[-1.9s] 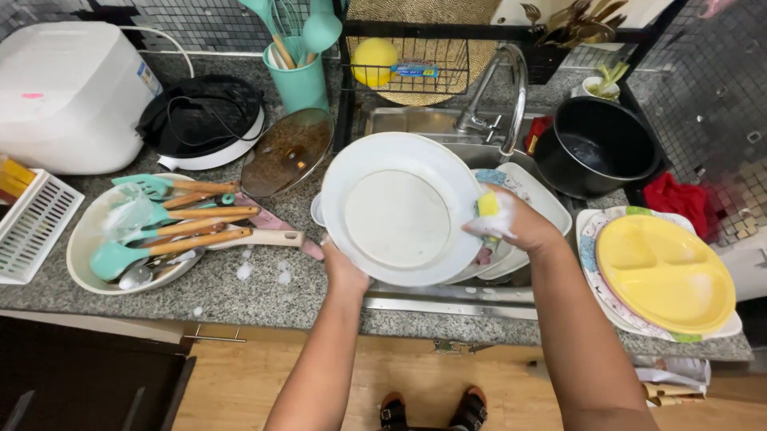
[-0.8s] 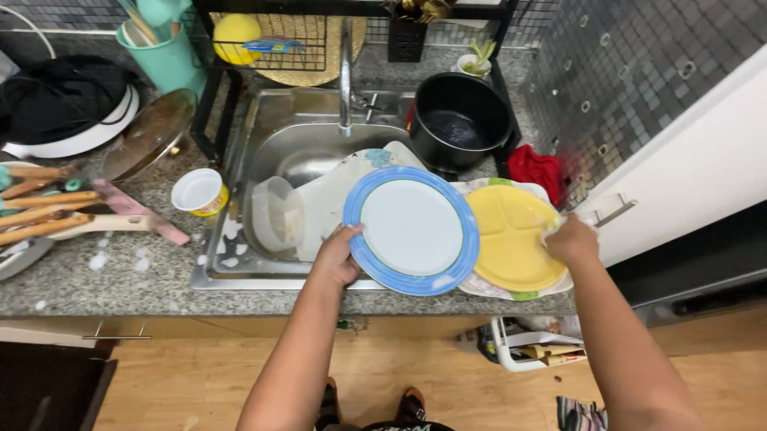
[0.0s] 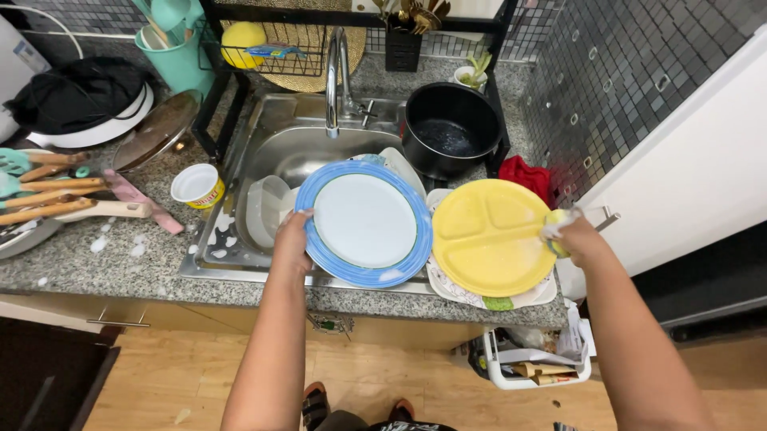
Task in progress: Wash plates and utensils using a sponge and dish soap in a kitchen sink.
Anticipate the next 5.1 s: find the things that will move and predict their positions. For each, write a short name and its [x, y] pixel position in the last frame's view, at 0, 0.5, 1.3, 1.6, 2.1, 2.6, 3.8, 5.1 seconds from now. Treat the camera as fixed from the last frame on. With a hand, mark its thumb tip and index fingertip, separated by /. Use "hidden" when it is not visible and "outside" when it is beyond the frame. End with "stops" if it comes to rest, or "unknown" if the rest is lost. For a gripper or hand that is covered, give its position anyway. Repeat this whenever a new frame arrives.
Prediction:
round blue-rimmed plate: [363, 223] [413, 241] [495, 245] [502, 249] [512, 256] stops
yellow divided plate: [494, 237] [519, 196] [496, 239] [504, 243] [512, 252] stops
yellow and green sponge: [556, 230] [609, 193] [550, 232] [518, 228] [415, 221] [337, 196] [351, 202] [391, 145]
square white plate with pink flower: [321, 210] [321, 210] [321, 210] [321, 210] [349, 216] [318, 214] [308, 211] [364, 154]
clear plastic container: [268, 211] [268, 211] [268, 211] [268, 211] [268, 211] [286, 211] [246, 181] [320, 198]
left hand: [309, 210]/[313, 203] [369, 223]/[371, 218] [466, 241]/[421, 219] [456, 241]/[419, 218] [338, 236]/[322, 219] [272, 222]/[257, 200] [262, 220]/[256, 178] [301, 216]/[297, 193]
right hand: [543, 233]/[556, 217] [590, 190]/[608, 172] [539, 239]/[553, 219] [512, 239]/[527, 199] [413, 219]/[414, 212] [335, 190]/[341, 189] [350, 200]/[373, 186] [387, 147]/[398, 129]

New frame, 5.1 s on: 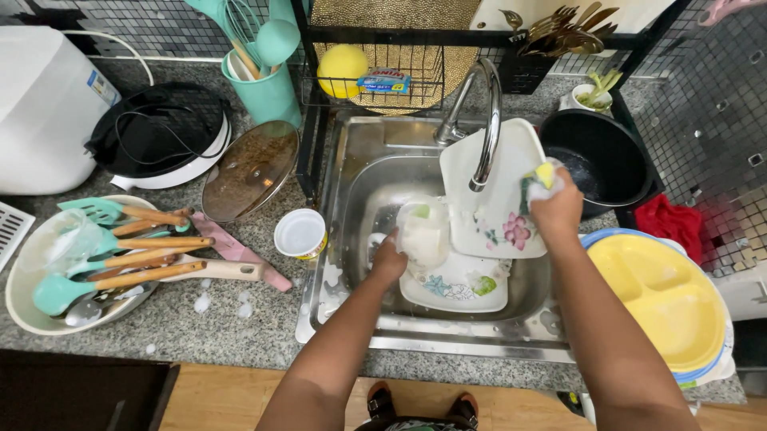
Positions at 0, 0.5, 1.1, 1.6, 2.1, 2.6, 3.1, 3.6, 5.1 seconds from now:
yellow and green sponge: [538, 186] [523, 203] [480, 220] [487, 221] [502, 219] [510, 216] [506, 218] [501, 218] [274, 243]
square white plate with pink flower: [494, 192] [468, 210] [420, 232] [438, 228] [455, 222] [464, 219] [459, 220] [452, 218] [402, 232]
left hand: [403, 254]/[396, 226] [428, 236]/[421, 208] [474, 244]/[458, 203] [448, 238]/[416, 203] [397, 241]/[384, 245] [393, 232]/[397, 214] [443, 244]/[420, 210] [387, 231]/[383, 239] [367, 249]/[370, 242]
right hand: [534, 188]/[548, 166] [520, 198]/[519, 187] [477, 219]/[477, 210] [487, 215]/[491, 204] [505, 212]/[506, 201] [516, 207]/[517, 195] [513, 209]/[513, 201] [506, 211]/[507, 199] [289, 236]/[275, 234]

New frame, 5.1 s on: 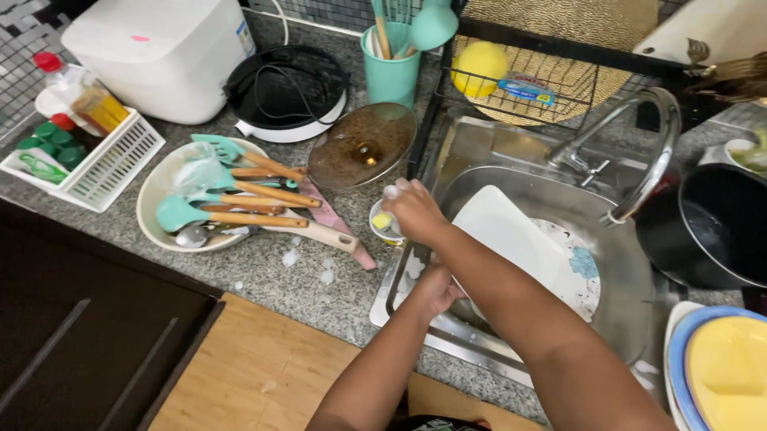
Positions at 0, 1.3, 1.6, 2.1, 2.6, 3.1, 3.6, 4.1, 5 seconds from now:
yellow and green sponge: [382, 220] [472, 243] [493, 216] [492, 206] [539, 248] [494, 267] [499, 210] [534, 247] [531, 209]
square white plate with pink flower: [503, 245] [514, 265] [512, 270] [509, 269] [499, 233] [500, 228] [517, 249] [493, 230] [488, 223]
left hand: [465, 252]/[467, 245] [470, 271]/[478, 253] [464, 277]/[475, 250] [457, 272]/[464, 230] [456, 258]/[450, 221] [441, 234]/[465, 227] [450, 235]/[474, 233] [430, 217]/[453, 219] [433, 208]/[455, 210]
right hand: [397, 217]/[386, 212] [487, 273]/[472, 250] [503, 233]/[505, 210] [491, 221]/[500, 199] [536, 254]/[561, 240] [494, 279]/[498, 256] [504, 235]/[502, 214] [533, 267]/[533, 249] [527, 222]/[535, 206]

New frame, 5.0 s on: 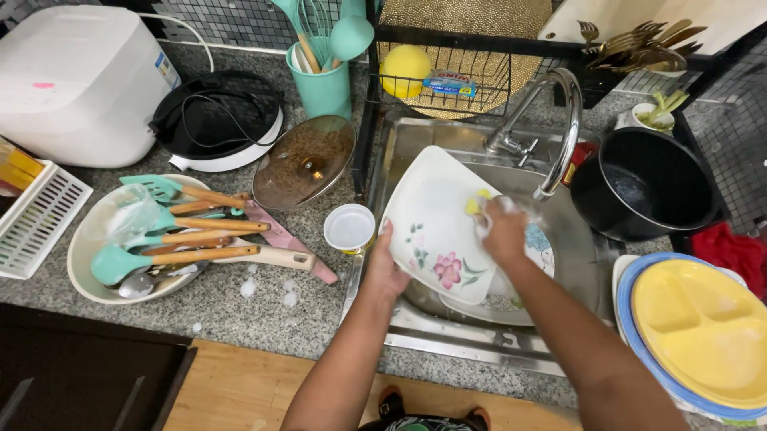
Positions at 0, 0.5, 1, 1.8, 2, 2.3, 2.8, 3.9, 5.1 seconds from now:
yellow and green sponge: [478, 205] [422, 188] [420, 191] [485, 260] [490, 255] [501, 249] [536, 269] [500, 320] [453, 220]
square white plate with pink flower: [441, 225] [449, 232] [444, 236] [435, 214] [438, 213] [441, 218] [467, 259] [515, 296] [426, 259]
left hand: [386, 220]/[408, 218] [394, 220]/[409, 217] [396, 223]/[403, 214] [368, 221]/[379, 213] [365, 224]/[373, 220] [355, 241]/[364, 238] [365, 301]/[384, 274] [476, 312]/[470, 293] [404, 273]/[396, 247]
right hand: [478, 218]/[482, 202] [431, 218]/[437, 181] [419, 215]/[428, 184] [473, 248]/[469, 237] [474, 248]/[475, 229] [485, 245]/[479, 227] [520, 271]/[515, 257] [506, 326]/[497, 305] [458, 249]/[460, 208]

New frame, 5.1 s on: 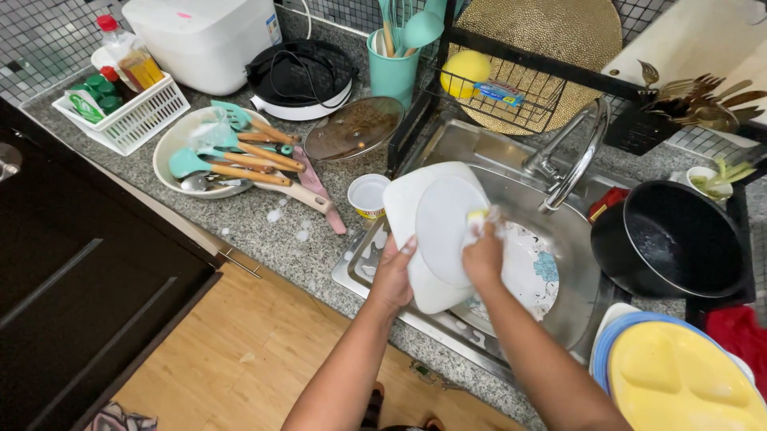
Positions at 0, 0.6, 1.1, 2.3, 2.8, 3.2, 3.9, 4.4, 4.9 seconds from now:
yellow and green sponge: [479, 219] [424, 189] [469, 161] [435, 164] [454, 161] [427, 191] [450, 156] [445, 164] [473, 215]
square white plate with pink flower: [439, 236] [453, 235] [458, 244] [472, 239] [455, 243] [463, 245] [476, 244] [457, 232] [435, 210]
left hand: [415, 240]/[416, 219] [424, 239]/[422, 215] [432, 250]/[432, 230] [433, 275]/[444, 248] [428, 246]/[428, 217] [432, 246]/[433, 222] [441, 268]/[451, 239] [435, 254]/[435, 225] [406, 224]/[411, 208]
right hand: [476, 247]/[490, 210] [419, 205]/[415, 181] [465, 170]/[468, 151] [426, 172]/[440, 153] [456, 180]/[455, 162] [424, 211]/[420, 189] [452, 167]/[457, 154] [441, 178]/[447, 159] [469, 224]/[481, 198]

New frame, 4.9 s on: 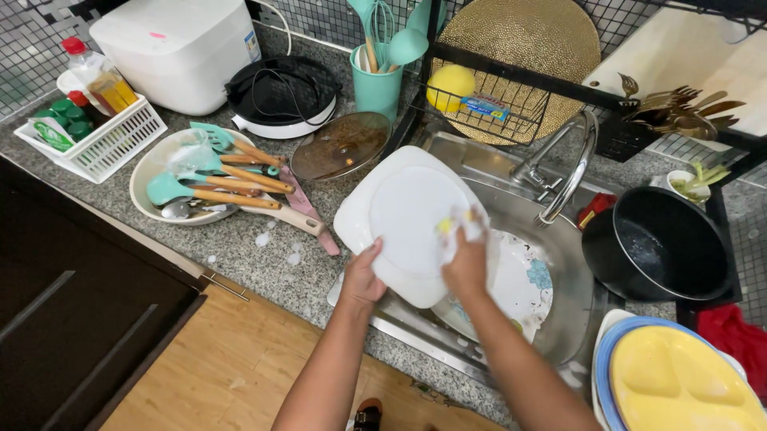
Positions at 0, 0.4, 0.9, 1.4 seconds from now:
yellow and green sponge: [448, 229] [425, 194] [396, 230] [474, 192]
square white plate with pink flower: [411, 225] [430, 240] [417, 230] [402, 221]
left hand: [382, 241]/[387, 224] [383, 235]/[405, 230] [372, 228]/[396, 223] [367, 223]/[380, 211]
right hand: [445, 238]/[456, 212] [427, 218]/[433, 181] [389, 249]/[398, 211] [465, 203]/[473, 192]

